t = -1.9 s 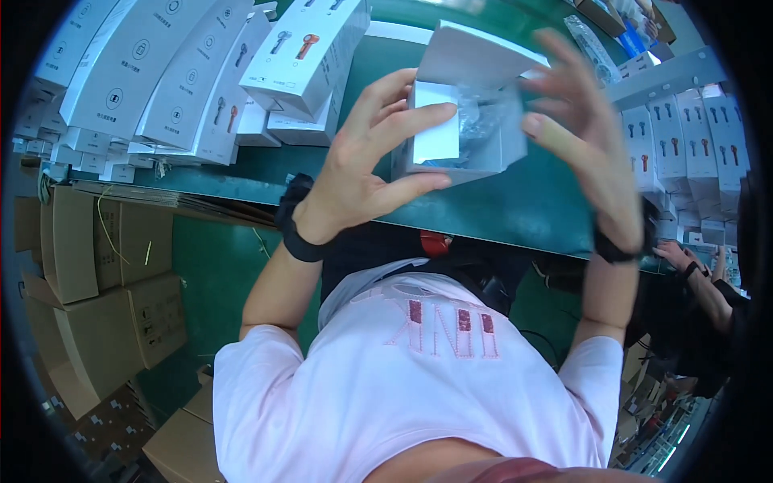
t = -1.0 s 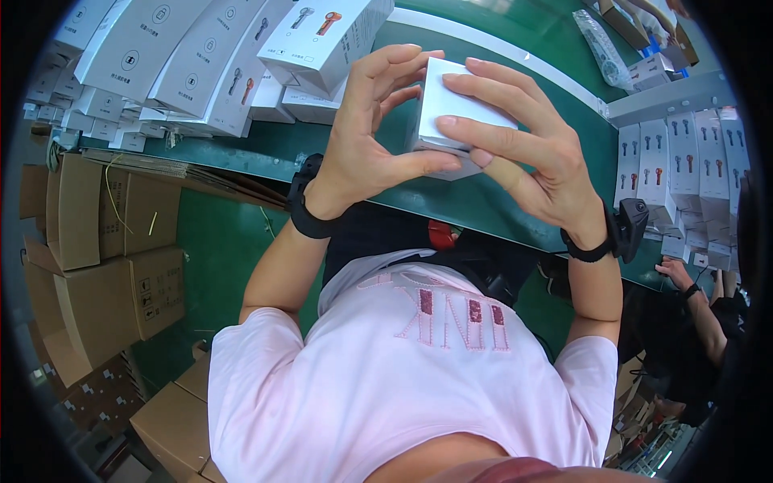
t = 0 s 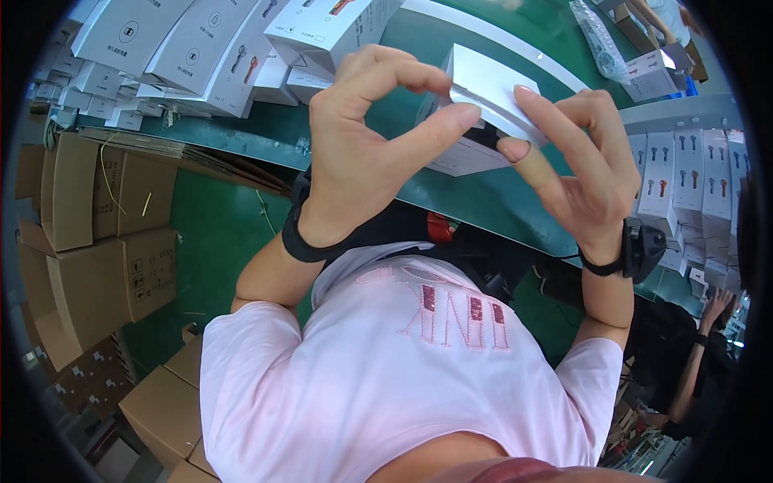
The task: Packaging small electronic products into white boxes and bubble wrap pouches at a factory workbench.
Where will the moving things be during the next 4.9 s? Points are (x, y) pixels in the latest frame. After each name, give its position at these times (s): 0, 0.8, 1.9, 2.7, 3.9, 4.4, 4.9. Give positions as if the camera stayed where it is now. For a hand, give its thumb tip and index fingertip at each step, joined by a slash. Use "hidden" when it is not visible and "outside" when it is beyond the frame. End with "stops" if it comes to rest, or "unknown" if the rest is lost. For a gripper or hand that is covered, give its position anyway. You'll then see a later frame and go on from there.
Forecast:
white product box: (481, 114) (467, 114) (452, 105) (615, 242) hidden hidden hidden
white product box: hidden hidden hidden (688, 97) (688, 97) (633, 51) (648, 215)
bubble-wrapped blue handheld fan: hidden hidden hidden (575, 12) outside (515, 5) (596, 92)
left hand: (442, 111)/(438, 71) (414, 150)/(420, 142) (451, 152)/(435, 97) (516, 27)/outside outside (527, 24)/(502, 1) (583, 132)/(599, 56)
right hand: (513, 144)/(525, 96) (507, 153)/(499, 116) (504, 149)/(460, 116) (589, 276)/(659, 235) unknown

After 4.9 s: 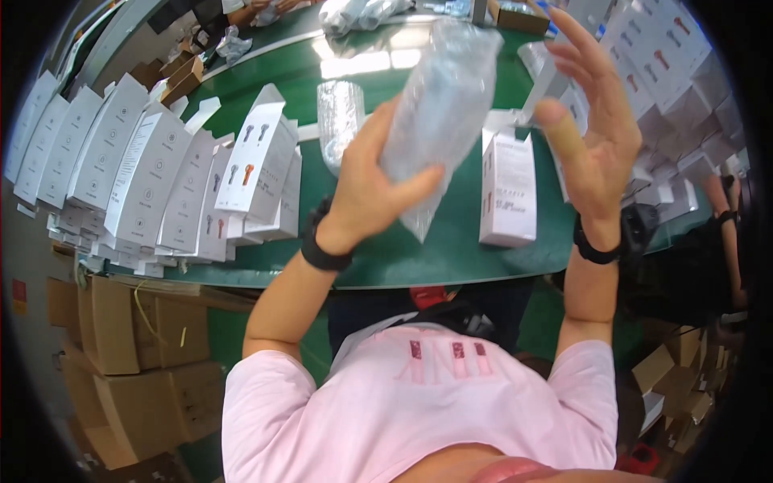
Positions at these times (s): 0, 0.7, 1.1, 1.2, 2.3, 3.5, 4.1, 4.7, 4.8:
white product box: (508, 187) (508, 187) (508, 187) (508, 187) (513, 176) (483, 249) (477, 251) (401, 215) (373, 211)
bubble-wrapped blue handheld fan: (437, 121) (390, 194) (432, 204) (490, 259) (544, 241) hidden (579, 85) (426, 173) (392, 191)
left hand: (435, 163)/(417, 93) (400, 240)/(388, 178) (423, 268)/(426, 201) (464, 301)/(480, 244) (467, 155)/(489, 157) (473, 195)/(517, 209) (471, 132)/(503, 176) (379, 180)/(397, 156) (354, 179)/(373, 162)
right hand: (526, 99)/(553, 28) (416, 207)/(374, 171) (510, 202)/(500, 120) (534, 243)/(486, 170) (587, 197)/(573, 180) unknown

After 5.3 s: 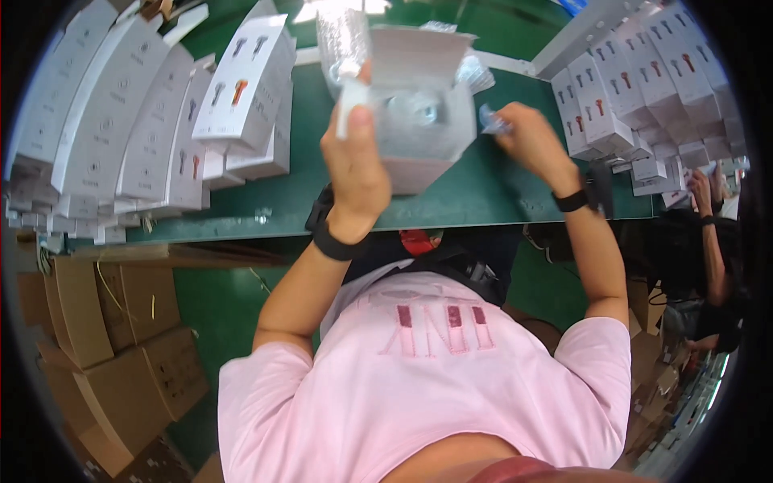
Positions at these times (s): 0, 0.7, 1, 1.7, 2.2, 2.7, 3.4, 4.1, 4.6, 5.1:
white product box: (411, 127) (423, 134) (425, 122) (422, 133) (419, 133) (420, 136) (559, 214) (672, 214) (659, 202) (658, 186)
bubble-wrapped blue handheld fan: (413, 114) (403, 108) (398, 106) hidden hidden hidden hidden hidden hidden hidden
bubble-wrapped blue handheld fan: (473, 72) (473, 72) (473, 72) (473, 72) (473, 72) (473, 72) (473, 72) (418, 64) (423, 68) (530, 137)
small clear accessory bag: (492, 121) (414, 110) (428, 138) hidden hidden hidden hidden hidden hidden hidden
left hand: (356, 109)/(367, 76) (369, 112)/(378, 73) (377, 123)/(378, 81) (422, 186)/(419, 119) (418, 180)/(373, 94) (407, 177)/(389, 101) (509, 181)/(493, 78) (425, 85)/(392, 72) (416, 86)/(399, 62) (487, 176)/(487, 121)
right hand: (501, 134)/(498, 115) (444, 118)/(440, 99) (458, 159)/(424, 131) (433, 137)/(411, 56) (448, 168)/(423, 141) (460, 152)/(409, 138) (559, 237)/(583, 162) (680, 201)/(692, 220) (659, 186)/(683, 213) (658, 201)/(676, 224)

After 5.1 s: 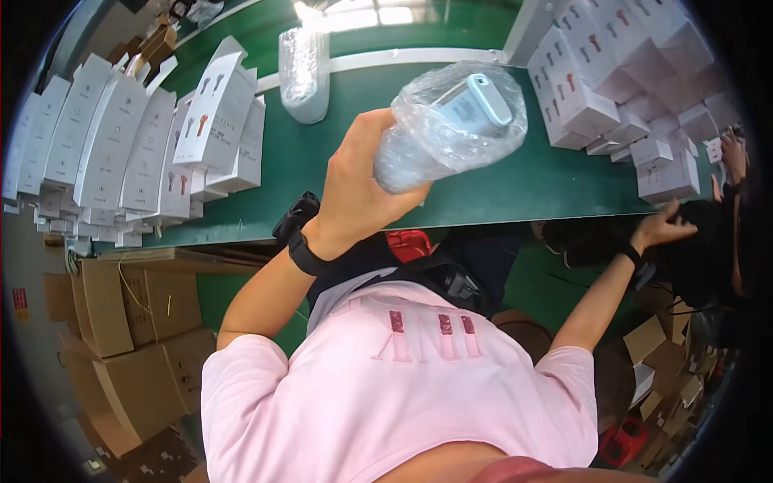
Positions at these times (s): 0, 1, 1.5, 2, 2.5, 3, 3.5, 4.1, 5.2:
white product box: (217, 117) (217, 117) (217, 117) (214, 88) (271, 100) (378, 134) (353, 143) (351, 135) (315, 138)
bubble-wrapped blue handheld fan: (449, 127) (353, 166) (415, 153) (432, 127) (475, 159) (532, 43) (357, 51) (365, 135) (315, 138)
small clear accessory bag: hidden hidden hidden hidden (419, 105) (419, 105) hidden hidden (273, 73)
left hand: (423, 177)/(406, 119) (361, 221)/(352, 158) (396, 224)/(370, 145) (220, 46)/(213, 39) (410, 72)/(396, 58) (345, 93)/(360, 66) (310, 102)/(334, 63) (304, 110)/(330, 70) (290, 124)/(275, 90)
right hand: (672, 195)/(695, 220) (381, 141)/(376, 123) (440, 84)/(400, 46) (457, 76)/(445, 69) (495, 110)/(487, 92) (642, 10)/outside outside (372, 105)/(356, 91) (275, 61)/(272, 44)

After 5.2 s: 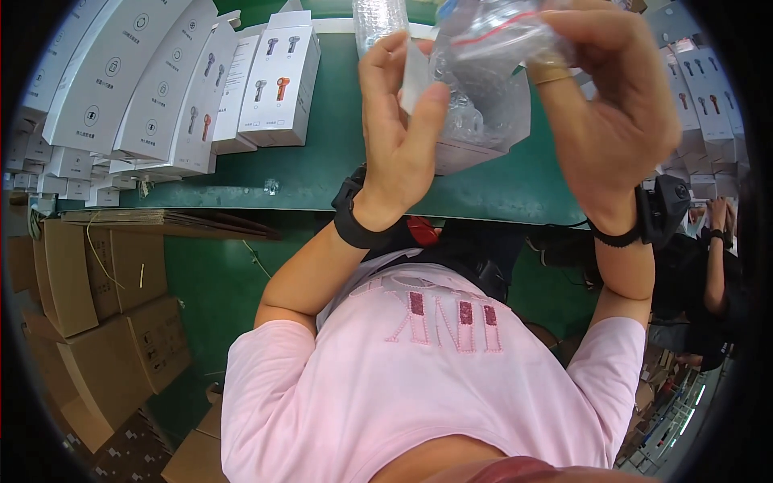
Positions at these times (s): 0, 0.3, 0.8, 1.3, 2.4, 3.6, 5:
white product box: (473, 118) (480, 99) (464, 108) (462, 112) (484, 109) (656, 207) (668, 201)
bubble-wrapped blue handheld fan: (461, 116) (461, 113) (477, 131) (483, 126) hidden hidden hidden
bubble-wrapped blue handheld fan: hidden hidden hidden hidden hidden (474, 20) (509, 81)
small clear accessory bag: (501, 36) (520, 18) (478, 108) (493, 106) hidden hidden hidden
left hand: (449, 91)/(410, 39) (472, 124)/(447, 60) (449, 115)/(446, 101) (448, 153)/(443, 89) (445, 148)/(440, 70) (454, 11)/(475, 10) (476, 27)/(489, 33)
right hand: (525, 32)/(554, 22) (525, 29)/(551, 18) (492, 98)/(469, 86) (570, 66)/outside (476, 173)/(479, 106) (641, 199)/(661, 223) (530, 121)/(545, 103)

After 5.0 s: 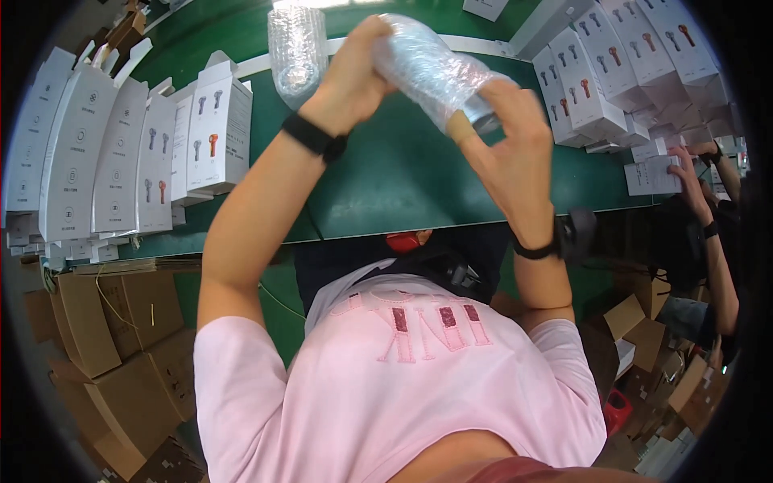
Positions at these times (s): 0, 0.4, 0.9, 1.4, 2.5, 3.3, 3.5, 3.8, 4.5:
white product box: (486, 7) (486, 7) (486, 7) (486, 7) (486, 7) outside outside outside (425, 113)
bubble-wrapped blue handheld fan: (435, 75) (391, 111) (387, 116) (463, 113) outside hidden hidden hidden hidden
bubble-wrapped blue handheld fan: (297, 54) (297, 54) (297, 54) (297, 54) (297, 54) (297, 54) (297, 54) (297, 54) (242, 92)
left hand: (388, 26)/(411, 27) (348, 65)/(412, 63) (402, 98)/(447, 119) (382, 123)/(446, 137) (311, 222)/(293, 199) (298, 217)/(277, 194) (292, 218)/(256, 186) (343, 87)/(249, 51) (261, 190)/(181, 146)
right hand: (461, 115)/(477, 90) (367, 127)/(394, 61) (363, 141)/(353, 85) (540, 64)/(486, 15) outside outside outside outside (427, 45)/(442, 62)

